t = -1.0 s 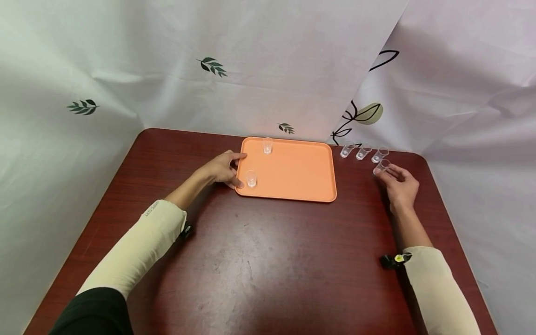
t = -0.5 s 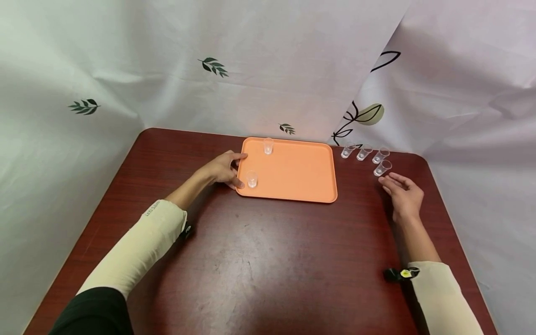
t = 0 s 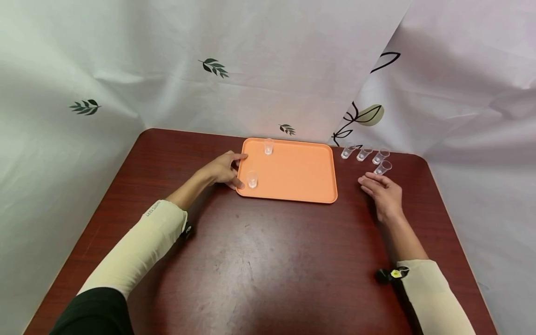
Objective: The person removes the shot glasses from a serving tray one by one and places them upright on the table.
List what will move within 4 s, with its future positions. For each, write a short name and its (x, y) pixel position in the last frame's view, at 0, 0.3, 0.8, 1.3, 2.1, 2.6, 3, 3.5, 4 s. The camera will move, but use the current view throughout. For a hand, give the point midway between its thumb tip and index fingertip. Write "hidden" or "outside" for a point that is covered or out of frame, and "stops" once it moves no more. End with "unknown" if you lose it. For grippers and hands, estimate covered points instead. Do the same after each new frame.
right hand: (362, 175) (353, 171) (337, 163) (320, 160) (291, 159) (278, 155) (271, 150) (263, 143) (263, 146)

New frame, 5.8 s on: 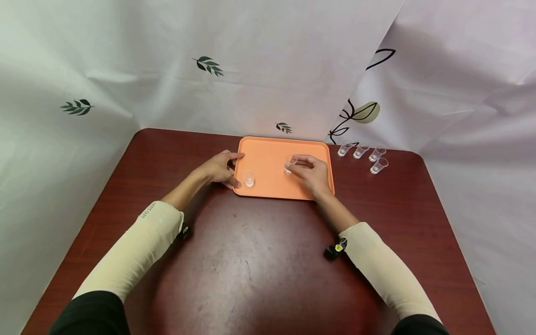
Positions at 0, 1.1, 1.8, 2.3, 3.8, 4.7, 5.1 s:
clear shot glass: (290, 166) (323, 168) (348, 163) (359, 165) stops
right hand: (286, 160) (323, 160) (348, 158) (359, 159) (359, 170) (327, 168) (313, 167)

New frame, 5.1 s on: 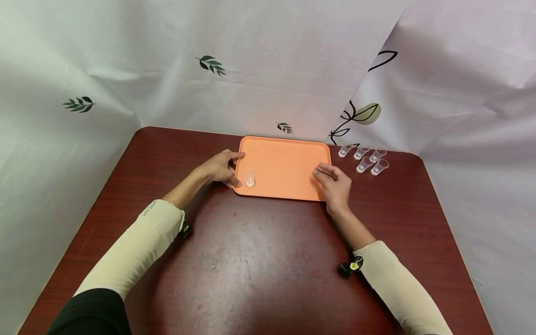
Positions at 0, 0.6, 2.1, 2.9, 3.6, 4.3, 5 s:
clear shot glass: (250, 179) (250, 179) (251, 176) (266, 178) (295, 174) (319, 172) (339, 166)
right hand: (314, 168) (286, 171) (245, 176) (261, 176) (292, 169) (318, 167) (340, 160)

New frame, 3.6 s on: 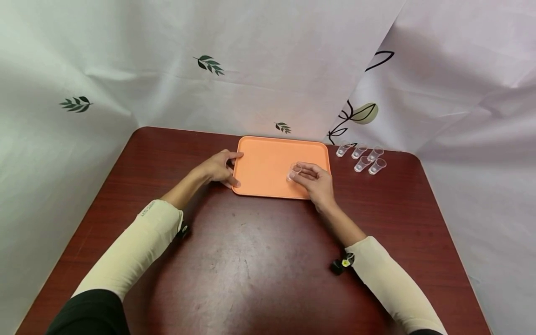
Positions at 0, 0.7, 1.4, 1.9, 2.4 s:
clear shot glass: (293, 174) (318, 172) (337, 165) (343, 164) (344, 163)
right hand: (291, 169) (316, 167) (338, 160) (343, 159) (345, 157)

